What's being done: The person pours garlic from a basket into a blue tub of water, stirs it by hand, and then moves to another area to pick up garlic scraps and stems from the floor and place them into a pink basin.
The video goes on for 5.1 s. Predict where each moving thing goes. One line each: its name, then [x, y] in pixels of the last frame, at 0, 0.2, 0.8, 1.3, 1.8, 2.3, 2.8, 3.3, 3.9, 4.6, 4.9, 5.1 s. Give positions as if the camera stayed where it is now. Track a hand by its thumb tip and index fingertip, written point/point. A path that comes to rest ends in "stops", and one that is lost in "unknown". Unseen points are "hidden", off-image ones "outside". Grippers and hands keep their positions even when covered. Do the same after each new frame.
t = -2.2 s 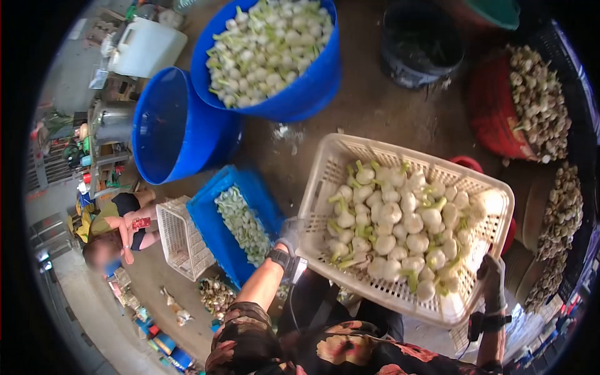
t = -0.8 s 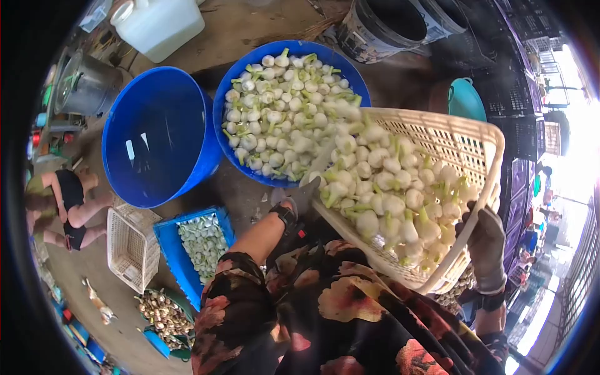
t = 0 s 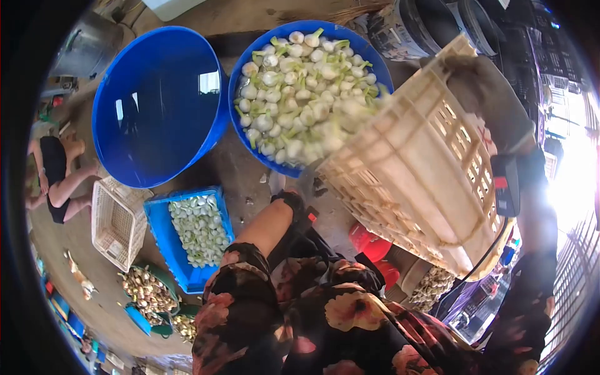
cream plastic basket: [422, 173] [414, 156] [424, 169] [450, 179] [481, 137] [497, 141] [441, 124] [222, 276] [217, 277] [214, 264] stops
batch of peeled garlic bulbs: [323, 117] [310, 111] [334, 124] [328, 113] [321, 101] [327, 83] stops
left hand: [315, 159]/[324, 166] [309, 154]/[320, 163] [336, 190]/[343, 187] [357, 208]/[363, 204] [417, 159]/[423, 163] [427, 157]/[431, 159] [387, 263]/[394, 241] [279, 352]/[272, 339] [262, 327]/[262, 326] [333, 234]/[323, 226] [382, 150]/[362, 129] [374, 82]/[366, 54]
right hand: [459, 62]/[438, 62] [423, 30]/[400, 32] [485, 131]/[472, 127] [537, 266]/[525, 217] [530, 199]/[519, 153] [568, 229]/[571, 188] unknown

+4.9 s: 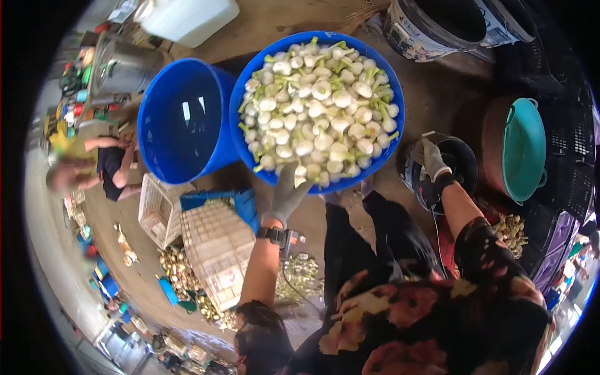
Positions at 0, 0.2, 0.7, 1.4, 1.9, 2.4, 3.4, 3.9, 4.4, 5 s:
left hand: [310, 181]/[296, 161] [324, 113]/[312, 87] [325, 99]/[329, 84] [300, 122]/[292, 102] [376, 125]/[367, 103] [362, 120]/[352, 100] [334, 77]/[333, 62] [338, 113]/[328, 92] [341, 87]/[329, 70] [304, 108]/[294, 101]
right hand: [423, 137]/[416, 142] [410, 116]/[413, 117] [399, 108]/[401, 111] [397, 108]/[399, 112] [398, 108]/[400, 112] [398, 109]/[400, 113] [400, 109]/[401, 112] [398, 109]/[401, 112] [399, 109]/[400, 110] [401, 111]/[402, 114]

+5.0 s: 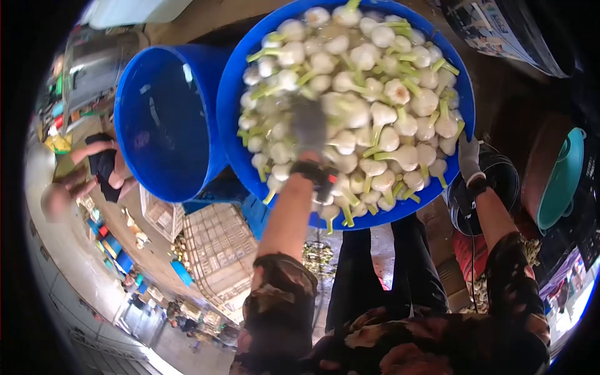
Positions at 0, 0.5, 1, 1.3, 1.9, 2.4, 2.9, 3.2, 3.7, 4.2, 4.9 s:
batch of peeled garlic bulbs: [349, 108] [346, 124] [356, 136] [355, 140] [369, 121] [383, 114] [362, 110] [362, 115] [353, 115] [349, 115] [361, 118]
left hand: [329, 113]/[313, 102] [310, 165]/[305, 153] [414, 176]/[403, 152] [339, 205]/[329, 186] [452, 162]/[457, 134] [414, 139]/[403, 114] [395, 123]/[384, 101] [315, 143]/[291, 118] [380, 152]/[357, 123] [353, 108]/[335, 91] [364, 122]/[353, 121]

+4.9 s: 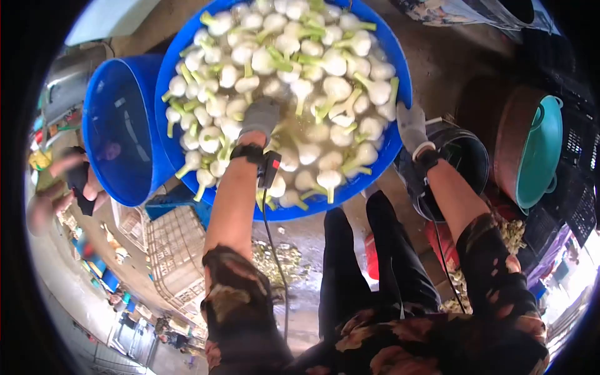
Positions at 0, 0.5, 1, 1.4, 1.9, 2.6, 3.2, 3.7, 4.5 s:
batch of peeled garlic bulbs: [281, 98] [286, 89] [293, 88] [286, 84] [291, 88] [283, 93] [288, 97] [335, 74] [344, 107]
left hand: [283, 101]/[275, 104] [364, 45]/[348, 37] [271, 28]/[251, 16] [332, 79]/[317, 74] [292, 34]/[292, 24] [271, 84]/[256, 76] [251, 36]/[232, 40] [354, 134]/[354, 83] [360, 156]/[374, 116]
right hand: [400, 103]/[401, 107] [400, 103]/[401, 103] [396, 106]/[401, 102] [399, 106]/[402, 99] [398, 103]/[402, 97] [399, 107]/[402, 100] [399, 104]/[397, 99] [395, 115]/[403, 108] [405, 137]/[408, 135]

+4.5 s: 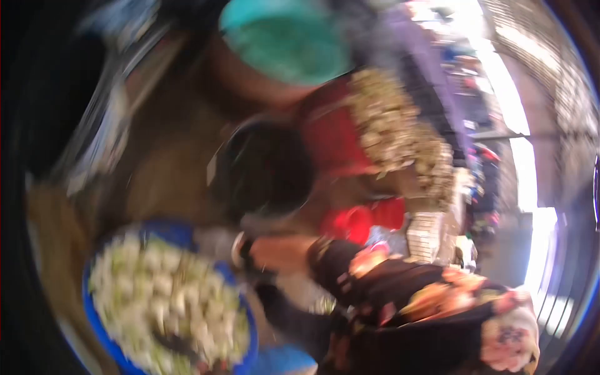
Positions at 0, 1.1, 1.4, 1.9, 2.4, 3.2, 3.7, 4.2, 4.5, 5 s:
batch of peeled garlic bulbs: [167, 305] [169, 302] [167, 305] [174, 295] [165, 317] [164, 312] [166, 307] [174, 310] [179, 310] [163, 303]
left hand: [207, 295]/[176, 282] [209, 303]/[189, 302] [155, 312]/[153, 311] [208, 336]/[209, 331] [160, 354]/[153, 349] [159, 342]/[152, 332] [155, 348]/[152, 352] outside [235, 334]/[217, 349] [183, 327]/[175, 327]
right hand: [201, 244]/[203, 234] [187, 243]/[186, 234] [181, 241]/[184, 232] [184, 238]/[185, 232] [185, 238]/[186, 236] [185, 237]/[188, 233] [186, 236]/[185, 231] [184, 233]/[185, 227] [186, 233]/[185, 228] [180, 244]/[183, 235]

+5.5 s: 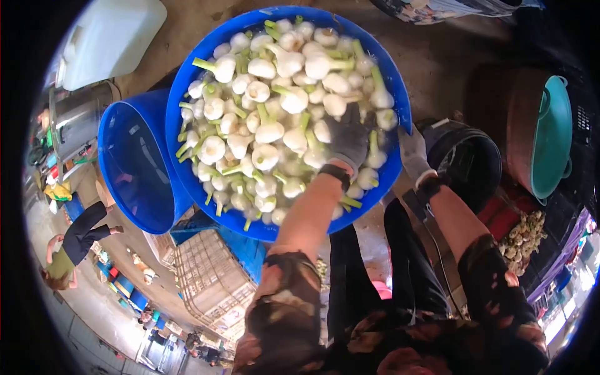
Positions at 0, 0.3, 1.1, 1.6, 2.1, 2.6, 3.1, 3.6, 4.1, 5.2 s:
batch of peeled garlic bulbs: [286, 120] [283, 121] [287, 120] [283, 113] [289, 123] [286, 120] [279, 129] [268, 139] stops
left hand: [366, 134]/[370, 113] [356, 143]/[360, 132] [330, 97]/[313, 75] [289, 83]/[273, 65] [274, 122]/[258, 100] [304, 167]/[290, 149] [305, 195]/[305, 187] [200, 260]/[198, 252] [231, 363]/[220, 360] [285, 368]/[296, 371]
right hand: [399, 127]/[401, 125] [399, 127]/[400, 124] [399, 125]/[401, 126] [398, 128]/[400, 122] [397, 126]/[400, 123] [399, 126]/[398, 122] [423, 187]/[420, 186] [275, 303]/[277, 295] [264, 369]/[254, 354] [283, 360]/[290, 355]

